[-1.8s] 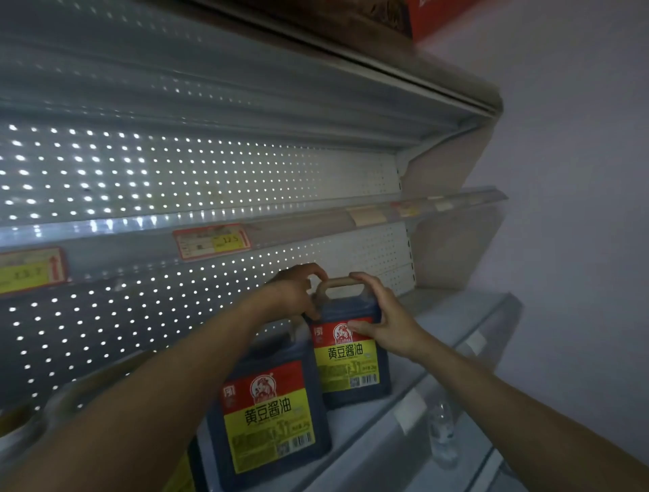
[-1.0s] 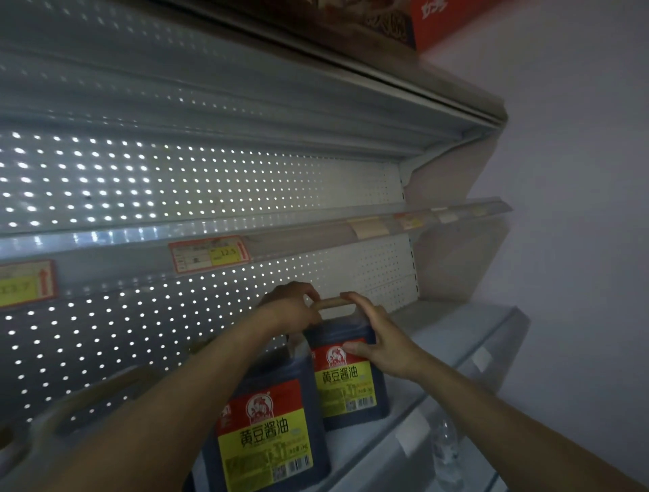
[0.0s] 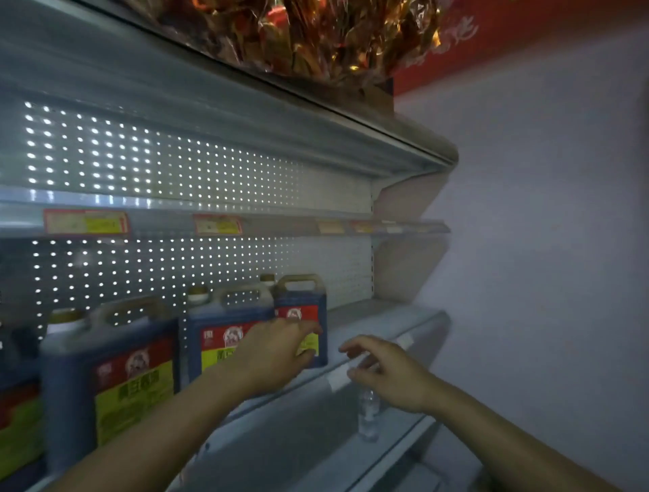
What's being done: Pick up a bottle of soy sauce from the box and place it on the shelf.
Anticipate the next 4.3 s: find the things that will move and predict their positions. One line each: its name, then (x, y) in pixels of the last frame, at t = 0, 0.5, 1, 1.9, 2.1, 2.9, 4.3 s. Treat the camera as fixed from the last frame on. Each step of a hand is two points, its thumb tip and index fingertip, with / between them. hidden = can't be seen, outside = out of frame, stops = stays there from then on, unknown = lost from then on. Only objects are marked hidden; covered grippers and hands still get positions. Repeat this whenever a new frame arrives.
red-capped soy sauce jug: hidden hidden outside outside outside outside (364, 456)
left hand: (314, 346)/(322, 323) (309, 428)/(317, 402) outside outside outside outside (374, 411)/(359, 320)
right hand: (348, 368)/(339, 349) (347, 438)/(341, 415) outside outside outside outside (388, 453)/(426, 354)

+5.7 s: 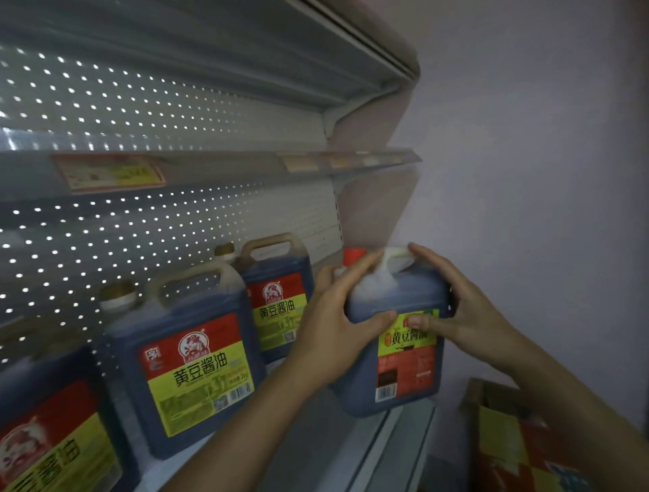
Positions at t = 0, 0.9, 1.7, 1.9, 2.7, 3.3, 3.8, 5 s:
red-capped soy sauce jug: (393, 340) (340, 274) (336, 281) (335, 281) (337, 280) (332, 279) stops
left hand: (392, 312)/(377, 251) (349, 251)/(340, 226) (338, 261)/(326, 223) (331, 263)/(323, 231) (350, 272)/(343, 241) (380, 448)/(383, 419) outside outside
right hand: (408, 320)/(410, 252) (352, 255)/(343, 217) (341, 256)/(334, 222) (340, 257)/(334, 223) (351, 259)/(346, 238) (424, 457)/(412, 437) outside outside

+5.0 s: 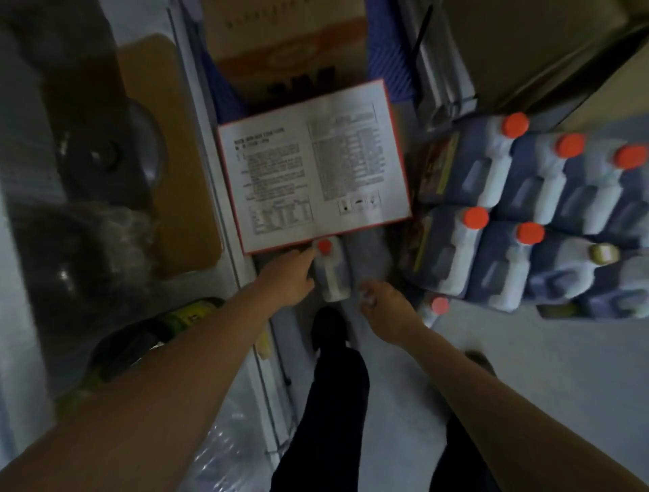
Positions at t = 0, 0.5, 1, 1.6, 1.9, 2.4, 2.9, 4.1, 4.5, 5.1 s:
left hand: (312, 279)/(316, 250) (313, 250)/(333, 228) (320, 296)/(328, 239) unknown
right hand: (365, 307)/(363, 295) (317, 272)/(347, 245) (344, 285)/(341, 239) unknown

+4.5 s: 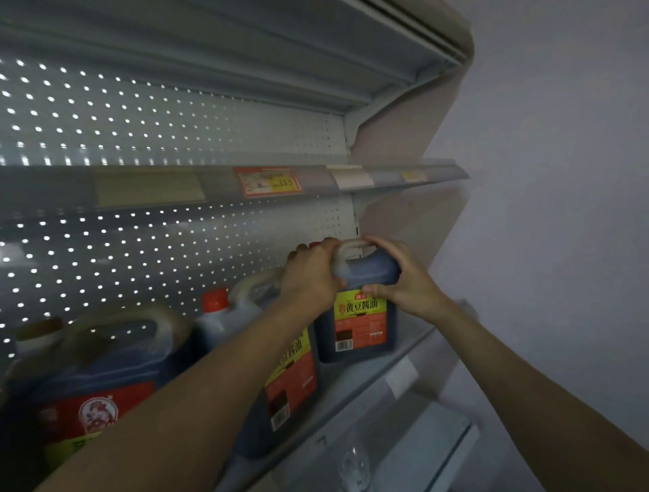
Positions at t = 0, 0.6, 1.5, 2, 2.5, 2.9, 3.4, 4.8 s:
red-capped soy sauce jug: (357, 307) (350, 319) (348, 321) (345, 332) stops
left hand: (345, 280)/(341, 244) (324, 287)/(322, 258) (331, 300)/(338, 263) outside unknown
right hand: (363, 289)/(366, 238) (350, 296)/(348, 249) (356, 309)/(369, 272) outside unknown

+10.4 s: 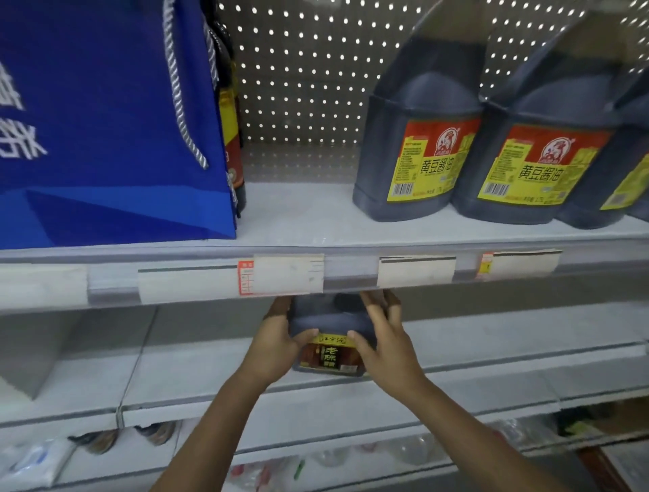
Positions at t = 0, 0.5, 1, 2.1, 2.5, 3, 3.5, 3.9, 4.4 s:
large red-capped jug with dark red label: (331, 335) (358, 360) (456, 408) hidden hidden hidden hidden hidden hidden
left hand: (317, 328)/(304, 289) (342, 375)/(340, 334) outside outside outside outside outside outside outside
right hand: (351, 328)/(361, 283) (383, 355)/(372, 319) outside outside outside outside outside outside outside

